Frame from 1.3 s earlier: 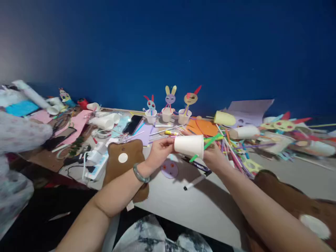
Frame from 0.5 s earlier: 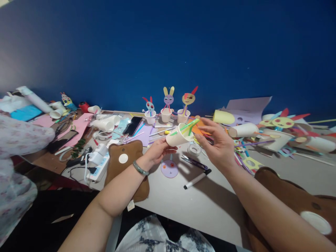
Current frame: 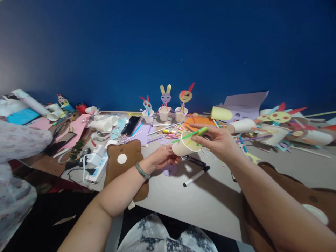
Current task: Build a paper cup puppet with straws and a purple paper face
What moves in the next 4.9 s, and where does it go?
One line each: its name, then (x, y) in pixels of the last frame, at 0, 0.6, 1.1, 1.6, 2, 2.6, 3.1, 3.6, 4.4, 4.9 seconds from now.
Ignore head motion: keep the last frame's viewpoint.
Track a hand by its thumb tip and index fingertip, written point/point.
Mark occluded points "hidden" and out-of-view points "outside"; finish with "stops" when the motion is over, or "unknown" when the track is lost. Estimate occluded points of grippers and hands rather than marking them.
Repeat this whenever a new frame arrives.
white paper cup with green and yellow straws: (186, 144) (185, 142) (184, 141) (187, 141) (186, 144) (185, 147) (185, 146) (180, 151) (181, 161) (181, 163)
left hand: (182, 152)/(182, 152) (181, 151)/(180, 150) (184, 150)/(182, 150) (175, 144)/(175, 141) (176, 145)/(173, 145) (175, 149)/(172, 147) (173, 144)/(175, 139) (174, 145)/(176, 141) (180, 151)/(177, 149) (179, 150)/(176, 148)
right hand: (190, 136)/(189, 128) (188, 137)/(187, 133) (181, 148)/(186, 127) (183, 140)/(187, 126) (182, 145)/(182, 127) (184, 145)/(189, 133) (184, 146)/(185, 133) (179, 155)/(180, 144) (176, 148)/(180, 147) (177, 148)/(181, 144)

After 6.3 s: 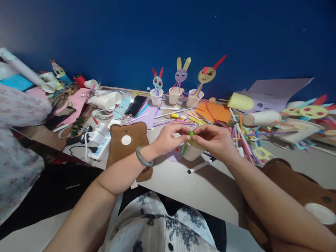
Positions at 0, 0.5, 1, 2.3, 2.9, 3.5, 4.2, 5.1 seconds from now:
white paper cup with green and yellow straws: (193, 150) (193, 148) (193, 151) (188, 157) (189, 151) (187, 149) (192, 140) (194, 138)
left hand: (192, 136)/(191, 136) (191, 135)/(190, 136) (195, 136)/(191, 133) (191, 137)/(190, 139) (195, 135)/(189, 133) (193, 134)/(187, 134) (199, 152)/(195, 130) (191, 139)/(189, 134)
right hand: (189, 136)/(194, 136) (189, 135)/(195, 136) (189, 134)/(195, 135) (190, 134)/(193, 138) (189, 132)/(195, 133) (189, 133)/(192, 133) (193, 131)/(198, 130) (197, 129)/(201, 130)

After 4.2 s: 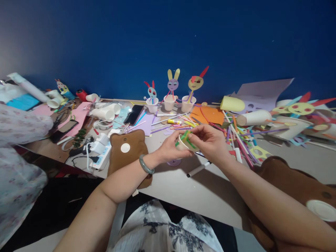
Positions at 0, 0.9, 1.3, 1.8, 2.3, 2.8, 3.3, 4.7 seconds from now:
white paper cup with green and yellow straws: (186, 143) (189, 142) (184, 146) (183, 147) (182, 141) (181, 136) (183, 135) (178, 137)
left hand: (195, 155)/(189, 134) (186, 143)/(184, 138) (178, 134)/(182, 132) (178, 144)/(184, 135) (175, 138)/(176, 135) (174, 133)/(175, 129) (175, 132)/(177, 130) (176, 138)/(177, 136)
right hand: (186, 135)/(191, 134) (190, 133)/(194, 134) (190, 131)/(195, 132) (187, 133)/(192, 134) (190, 134)/(193, 135) (187, 140)/(193, 140) (195, 139)/(194, 139) (183, 139)/(184, 138)

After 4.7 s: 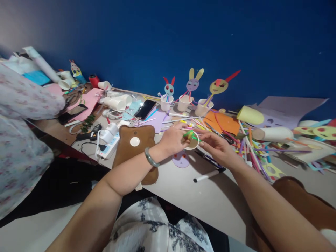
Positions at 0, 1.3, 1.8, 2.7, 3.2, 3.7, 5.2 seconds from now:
white paper cup with green and yellow straws: (191, 140) (191, 139) (192, 138) (187, 141) (187, 139) (185, 138) (197, 128)
left hand: (188, 140)/(190, 139) (194, 141)/(192, 137) (193, 134)/(193, 134) (197, 129)/(192, 128) (194, 126)/(182, 129) (187, 127)/(184, 126) (187, 130)/(188, 128)
right hand: (198, 143)/(198, 142) (198, 141)/(199, 141) (198, 141)/(197, 142) (197, 141)/(196, 143) (197, 139)/(198, 143) (195, 139)/(198, 140) (211, 131)/(210, 134)

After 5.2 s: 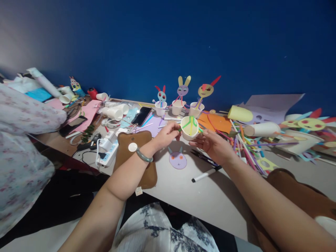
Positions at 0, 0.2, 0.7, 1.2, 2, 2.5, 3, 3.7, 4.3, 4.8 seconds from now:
white paper cup with green and yellow straws: (189, 130) (189, 130) (185, 131) (186, 133) (188, 136) (187, 143) (185, 145) (184, 144) (179, 148) (182, 147)
left hand: (180, 133)/(180, 130) (186, 138)/(183, 124) (192, 139)/(185, 124) (194, 140)/(187, 126) (196, 143)/(185, 131) (192, 139)/(186, 126) (189, 136)/(185, 137) (188, 135)/(185, 134) (185, 140)/(180, 140) (186, 137)/(184, 138)
right hand: (201, 131)/(201, 134) (198, 133)/(197, 134) (197, 133)/(198, 138) (199, 132)/(204, 138) (196, 134)/(199, 138) (194, 136)/(197, 141) (192, 138)/(194, 143) (193, 145)/(191, 144) (187, 144)/(188, 148) (188, 143)/(188, 146)

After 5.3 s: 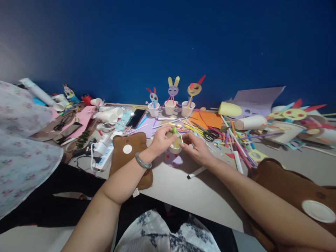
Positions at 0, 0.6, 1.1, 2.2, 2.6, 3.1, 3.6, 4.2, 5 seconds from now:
white paper cup with green and yellow straws: (175, 143) (175, 152) (185, 141) (185, 151) (185, 146) (181, 137) (183, 134) (185, 131) (179, 136)
left hand: (179, 134)/(175, 135) (186, 138)/(182, 130) (177, 152)/(186, 123) (192, 157)/(188, 147) (191, 151)/(190, 138) (187, 140)/(184, 130) (183, 140)/(181, 127) (179, 131)/(174, 131) (185, 142)/(178, 127)
right hand: (178, 142)/(182, 142) (180, 142)/(182, 136) (192, 137)/(194, 135) (184, 141)/(190, 141) (187, 136)/(190, 135) (190, 137)/(186, 126) (183, 139)/(186, 123) (185, 138)/(188, 122) (182, 144)/(181, 130)

